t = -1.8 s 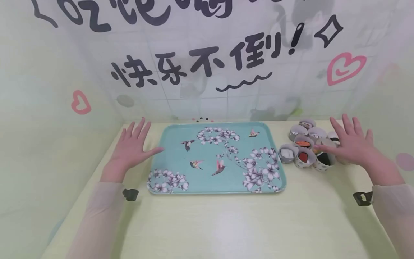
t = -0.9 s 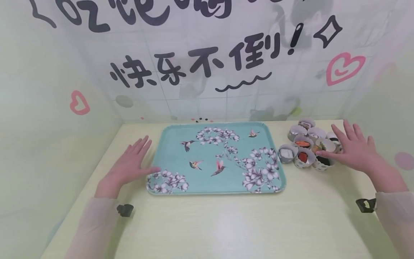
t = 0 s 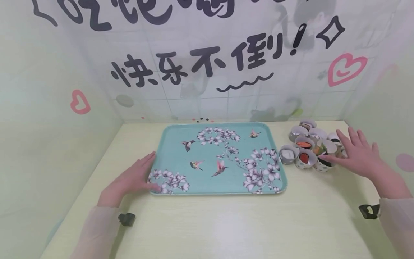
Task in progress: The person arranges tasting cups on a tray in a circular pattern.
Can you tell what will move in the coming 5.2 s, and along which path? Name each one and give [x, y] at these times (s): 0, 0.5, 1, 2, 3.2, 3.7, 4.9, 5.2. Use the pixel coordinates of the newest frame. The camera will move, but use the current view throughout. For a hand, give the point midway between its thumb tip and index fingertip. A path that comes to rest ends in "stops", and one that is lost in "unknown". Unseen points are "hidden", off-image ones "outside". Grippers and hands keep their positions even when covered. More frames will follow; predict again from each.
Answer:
paper cup with white sushi piece: hidden [348, 155] [348, 155] [348, 155] hidden [351, 157] [357, 154] [355, 154]
right hand: [324, 142] [329, 143] [340, 145] [347, 148] unknown

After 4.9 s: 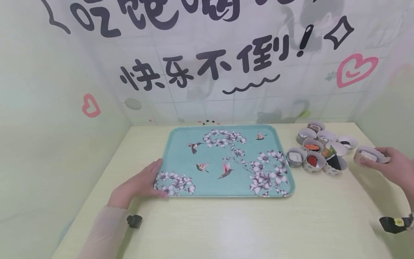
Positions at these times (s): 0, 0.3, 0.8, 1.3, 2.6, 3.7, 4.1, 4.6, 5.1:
paper cup with white sushi piece: [369, 157] [367, 157] [362, 157] [357, 158] [339, 156] [318, 151] [312, 148] [300, 144] [286, 140]
right hand: [365, 155] [362, 155] [355, 156] [349, 158] [332, 155] [311, 150] [302, 146] [292, 143] [278, 139]

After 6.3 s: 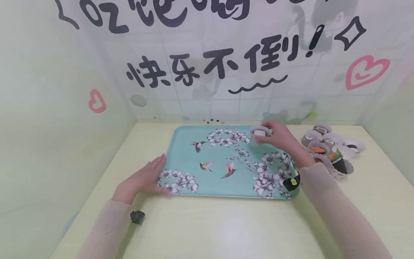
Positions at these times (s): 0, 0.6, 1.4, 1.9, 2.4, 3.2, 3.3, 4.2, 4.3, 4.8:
paper cup with white sushi piece: [261, 134] [246, 131] [228, 128] stops
right hand: [253, 135] [238, 130] [221, 128] [222, 129] [229, 126] [250, 125] [253, 127] [276, 144] [280, 145] [297, 149]

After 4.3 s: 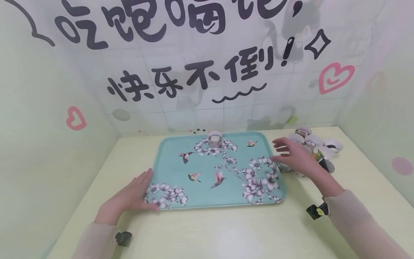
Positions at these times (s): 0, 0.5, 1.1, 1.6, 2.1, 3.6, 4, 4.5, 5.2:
paper cup with black seaweed hand roll: [326, 166] [326, 166] [326, 166] [326, 166] [326, 166] [323, 167] [327, 164] [324, 156] [298, 139]
right hand: [265, 150] [281, 153] [310, 154] [324, 157] [321, 164] [319, 165] [321, 163] [319, 155] [293, 139]

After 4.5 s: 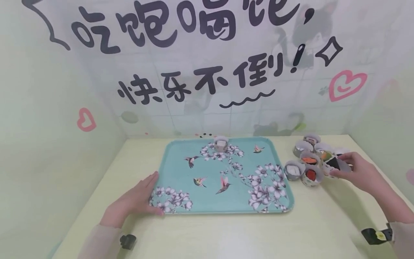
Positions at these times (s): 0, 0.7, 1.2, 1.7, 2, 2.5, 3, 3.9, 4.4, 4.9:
paper cup with black seaweed hand roll: [334, 165] [308, 147] [285, 143] [272, 141] [268, 143] [261, 146] [255, 147] [244, 147] [239, 147] [238, 148]
right hand: [329, 164] [301, 147] [279, 142] [267, 141] [262, 142] [255, 145] [249, 146] [239, 147] [234, 146] [232, 148]

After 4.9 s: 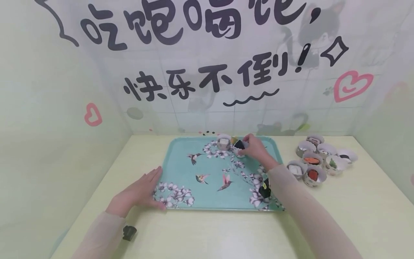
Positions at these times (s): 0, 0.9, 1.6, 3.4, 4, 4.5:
right hand: [235, 146] [233, 146] [237, 144] [281, 146] [302, 156] [311, 165]

